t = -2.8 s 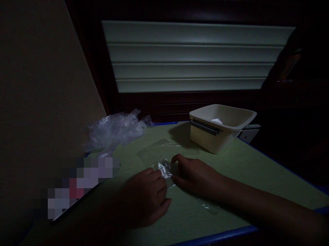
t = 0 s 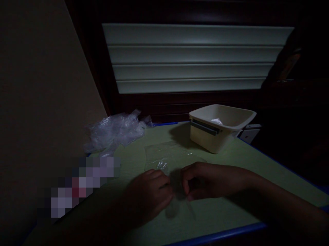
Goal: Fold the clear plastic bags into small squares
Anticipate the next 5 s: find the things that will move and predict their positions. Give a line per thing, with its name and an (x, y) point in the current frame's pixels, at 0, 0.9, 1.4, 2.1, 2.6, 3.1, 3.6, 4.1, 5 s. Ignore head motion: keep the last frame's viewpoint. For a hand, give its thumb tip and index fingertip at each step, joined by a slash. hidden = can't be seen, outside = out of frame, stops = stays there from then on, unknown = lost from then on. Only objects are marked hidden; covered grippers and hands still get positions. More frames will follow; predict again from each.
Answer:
right hand: (189, 202)/(187, 200) (179, 181)/(184, 188) (180, 175)/(176, 164) (180, 172)/(177, 166) (182, 167)/(179, 172) (182, 179)/(167, 177) unknown

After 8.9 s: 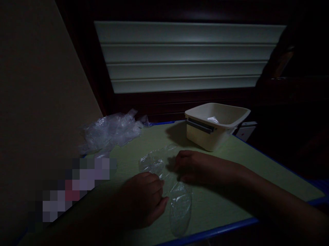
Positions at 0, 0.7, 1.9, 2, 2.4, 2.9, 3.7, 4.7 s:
clear plastic bag: (169, 175) (168, 174) (165, 168) (165, 167) (165, 166) (165, 166) (163, 166) (165, 171)
left hand: (167, 197)/(162, 200) (165, 204)/(167, 201) (166, 185)/(165, 184) (169, 190)/(171, 189) (172, 197)/(175, 192) (170, 192)/(174, 182) (156, 173)/(156, 174) unknown

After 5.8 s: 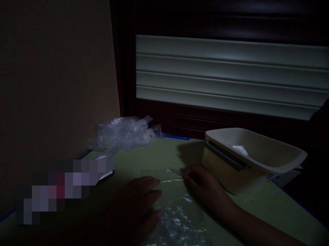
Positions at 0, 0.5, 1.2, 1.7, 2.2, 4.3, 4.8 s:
clear plastic bag: (174, 208) (170, 209) (170, 208) (169, 209) (172, 212) (170, 223) (165, 228)
left hand: (152, 208)/(162, 191) (148, 177)/(147, 165) (150, 178)/(148, 164) (148, 180)/(150, 169) (146, 184)/(152, 172) (142, 195)/(142, 204) unknown
right hand: (187, 176)/(185, 179) (189, 170)/(190, 174) (185, 174)/(186, 174) (186, 171)/(186, 172) (185, 173)/(185, 173) (185, 190)/(167, 180) (164, 197)/(159, 194)

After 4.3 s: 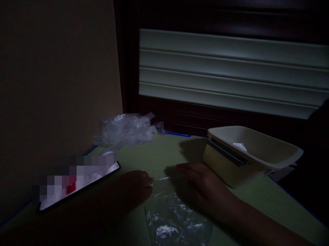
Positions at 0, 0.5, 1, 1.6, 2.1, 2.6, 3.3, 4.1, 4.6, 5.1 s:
right hand: (189, 183)/(172, 174) (169, 189)/(164, 186) (199, 175)/(192, 178) (197, 174)/(196, 178) (194, 184)/(192, 167) (194, 186)/(195, 184) (202, 188)/(194, 193) (204, 187)/(189, 181) (164, 196)/(162, 196) (192, 191)/(181, 182)

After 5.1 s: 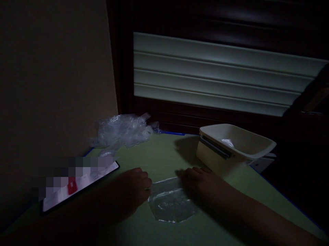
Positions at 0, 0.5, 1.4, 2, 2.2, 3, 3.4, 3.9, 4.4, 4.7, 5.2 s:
clear plastic bag: (172, 200) (175, 199) (176, 195) (176, 195) (177, 197) (179, 197) (181, 199) (176, 202) (176, 203) (180, 192) (173, 191)
left hand: (146, 193)/(144, 200) (146, 194)/(145, 198) (156, 189)/(159, 175) (153, 191)/(154, 187) (153, 192)/(155, 186) (156, 189)/(158, 198) (154, 195)/(156, 201) (164, 197)/(158, 203) (160, 222)/(151, 216) (160, 200)/(154, 205) (165, 218)/(161, 213)
right hand: (187, 184)/(177, 177) (200, 176)/(192, 176) (195, 176)/(197, 180) (194, 184)/(190, 170) (193, 185)/(196, 189) (207, 191)/(196, 190) (218, 181)/(203, 168) (190, 227)/(173, 210) (196, 230)/(179, 197) (201, 226)/(186, 214) (184, 203)/(173, 186)

